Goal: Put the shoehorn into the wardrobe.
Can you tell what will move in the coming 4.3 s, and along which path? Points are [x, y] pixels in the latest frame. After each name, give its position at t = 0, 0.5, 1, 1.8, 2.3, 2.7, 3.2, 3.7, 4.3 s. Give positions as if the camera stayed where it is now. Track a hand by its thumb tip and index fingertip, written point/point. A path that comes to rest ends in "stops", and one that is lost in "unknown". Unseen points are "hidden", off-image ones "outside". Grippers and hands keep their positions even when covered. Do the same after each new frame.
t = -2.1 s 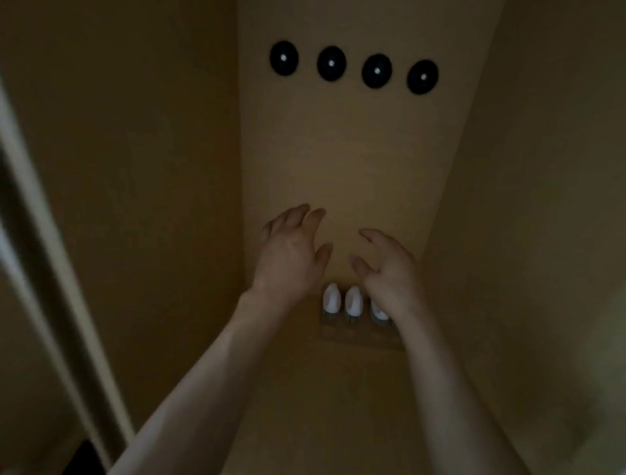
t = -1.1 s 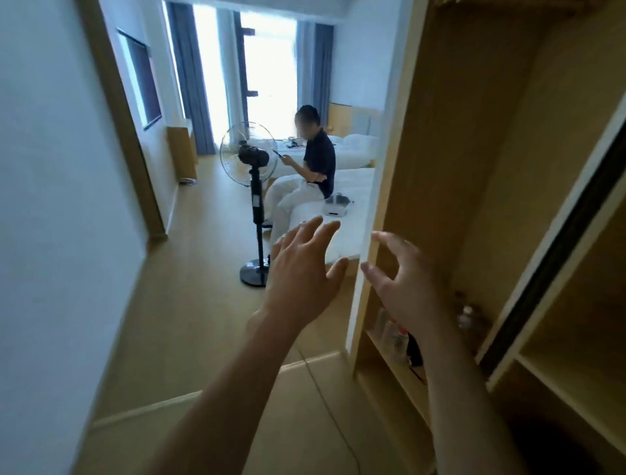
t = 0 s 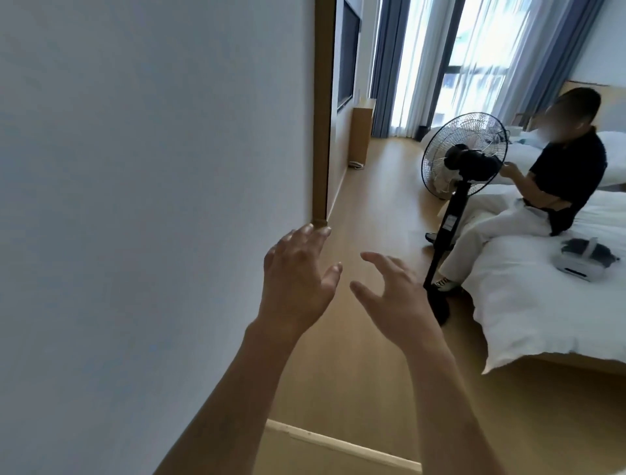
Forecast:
left hand: [339, 260]/[327, 224] [355, 196]/[347, 176] [354, 149]/[351, 136] [354, 115]/[350, 107] [367, 111]/[365, 104] [378, 108]/[378, 103] [398, 101]/[397, 96] [429, 104]/[430, 100] [465, 100]/[470, 97]
right hand: [353, 280]/[360, 251] [367, 207]/[372, 193] [356, 155]/[362, 148] [356, 120]/[358, 115] [368, 114]/[371, 110] [380, 110]/[384, 109] [399, 104]/[402, 103] [429, 105]/[434, 104] [463, 104]/[470, 104]

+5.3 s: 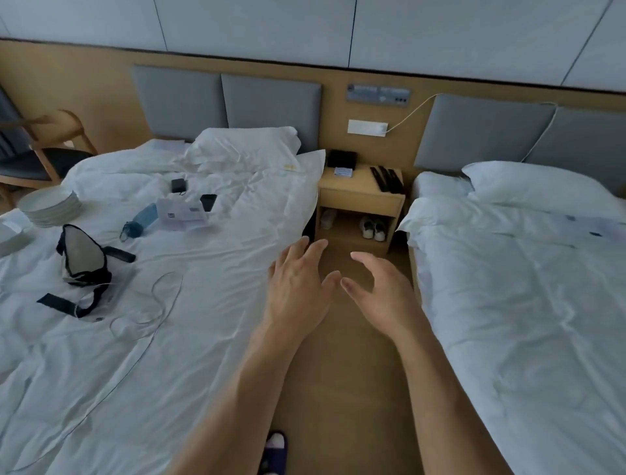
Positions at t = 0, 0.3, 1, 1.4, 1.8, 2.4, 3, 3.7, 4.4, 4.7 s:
black shoehorn: [379, 178] [379, 178] [379, 178] [379, 178] [379, 178] [379, 178] [378, 178] [376, 168] [375, 130] [388, 100]
black shoehorn: [396, 181] [396, 181] [396, 181] [396, 181] [396, 181] [396, 181] [396, 180] [404, 175] [404, 135] [416, 102]
left hand: [336, 269]/[324, 236] [351, 195]/[344, 160] [378, 144]/[374, 127] [379, 132]/[374, 120] [386, 130]/[382, 121] [383, 156]/[378, 155] [382, 182]/[376, 185] [376, 174]/[375, 173] [371, 136]/[370, 136] [380, 109]/[381, 108]
right hand: [341, 276]/[351, 248] [354, 199]/[367, 183] [377, 148]/[385, 142] [381, 134]/[386, 128] [389, 131]/[394, 128] [398, 155]/[400, 158] [397, 182]/[401, 181] [405, 176]/[407, 178] [400, 141]/[401, 140] [410, 113]/[411, 111]

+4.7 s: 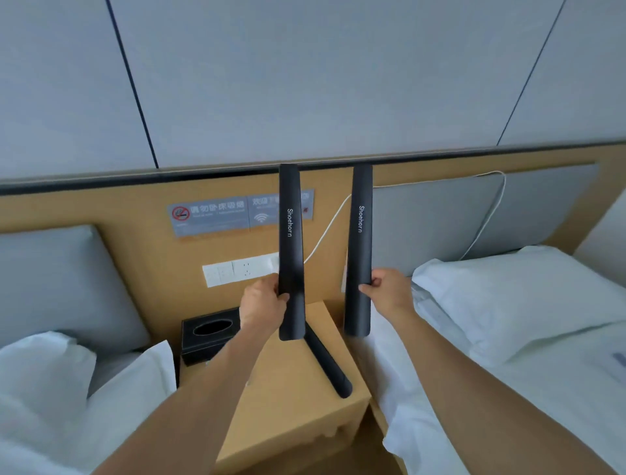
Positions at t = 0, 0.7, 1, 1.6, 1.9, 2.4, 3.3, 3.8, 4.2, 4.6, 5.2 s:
black shoehorn: [291, 252] [445, 81] [569, 77] outside outside hidden hidden hidden hidden hidden hidden
black shoehorn: [359, 251] [546, 91] outside outside hidden hidden hidden hidden hidden hidden hidden
left hand: [283, 294]/[283, 288] [430, 150]/[433, 139] [546, 152]/[545, 138] outside outside unknown
right hand: [361, 288]/[367, 292] [534, 163]/[539, 161] outside outside unknown

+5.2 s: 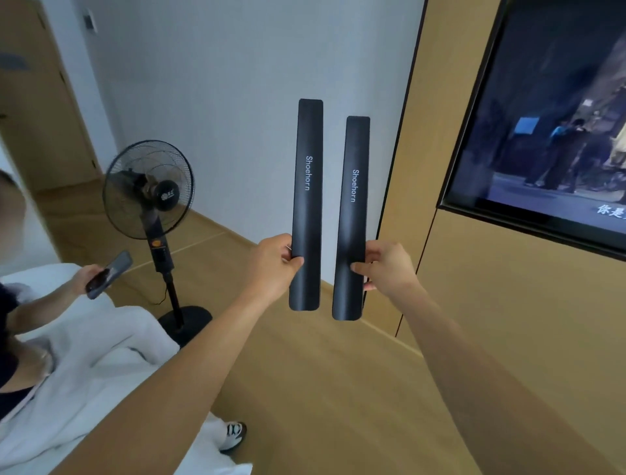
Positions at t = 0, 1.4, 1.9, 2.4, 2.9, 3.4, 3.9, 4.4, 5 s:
black shoehorn: [307, 205] [271, 114] [261, 106] [237, 105] [210, 101] [180, 100] [149, 96] [116, 93] [79, 94]
black shoehorn: [352, 217] [289, 115] [277, 109] [251, 108] [219, 104] [191, 103] [162, 99] [127, 96] [88, 96]
left hand: [297, 259]/[297, 256] [272, 139]/[271, 136] [263, 128]/[263, 126] [239, 123]/[240, 120] [215, 116]/[214, 113] [186, 115]/[184, 112] [155, 110]/[153, 109] [123, 107]/[121, 103] [86, 107]/[85, 106]
right hand: [354, 267]/[351, 254] [295, 138]/[292, 131] [282, 128]/[280, 124] [256, 123]/[254, 120] [225, 118]/[223, 115] [197, 116]/[194, 113] [168, 111]/[165, 109] [134, 108]/[131, 105] [97, 108]/[94, 106]

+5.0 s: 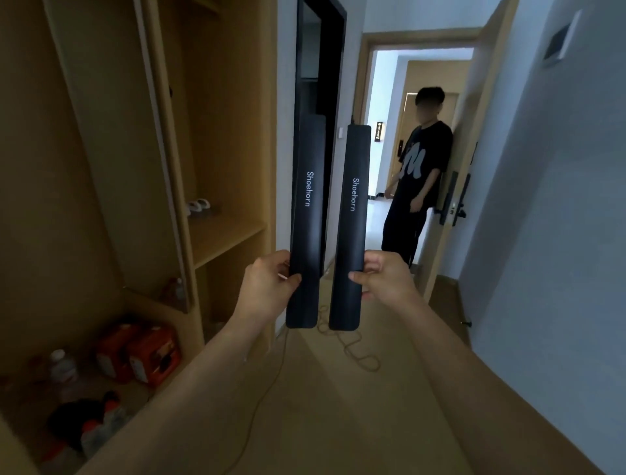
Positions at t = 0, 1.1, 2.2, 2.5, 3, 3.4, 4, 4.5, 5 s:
black shoehorn: [307, 221] [260, 145] [162, 126] [139, 110] [113, 97] stops
black shoehorn: [351, 227] [273, 147] [181, 130] [164, 122] [156, 114] [150, 109] [139, 100] stops
left hand: [298, 275]/[300, 267] [241, 182]/[241, 178] [148, 158]/[157, 147] [125, 140]/[135, 133] [99, 125]/[103, 120] stops
right hand: [350, 276]/[347, 265] [261, 179]/[259, 174] [172, 156]/[172, 150] [156, 145]/[155, 140] [148, 138]/[148, 132] [144, 132]/[143, 127] [133, 123]/[135, 117] [134, 120]/[138, 121] [136, 121]/[139, 121]

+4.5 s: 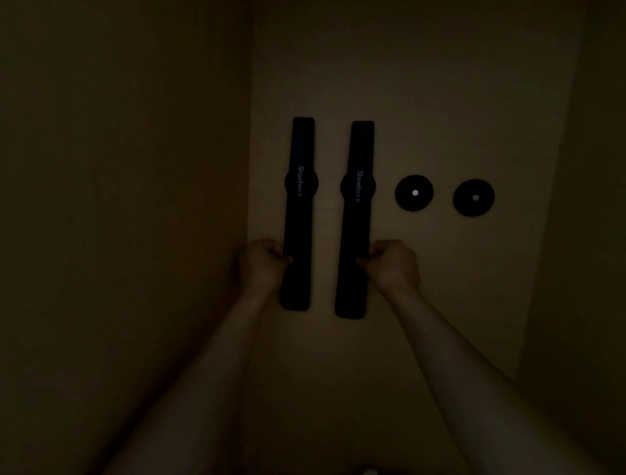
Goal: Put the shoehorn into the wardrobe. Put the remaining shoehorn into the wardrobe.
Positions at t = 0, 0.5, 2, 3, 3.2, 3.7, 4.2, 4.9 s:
black shoehorn: [299, 214] [299, 215] [272, 234] [272, 234] [272, 234] hidden hidden hidden
black shoehorn: [356, 218] [357, 221] [355, 237] [355, 237] [355, 237] hidden hidden hidden
left hand: [288, 261]/[285, 260] [288, 264]/[286, 261] [387, 344]/[356, 296] unknown
right hand: [360, 260]/[364, 263] [363, 263]/[366, 265] [420, 362]/[444, 328] unknown

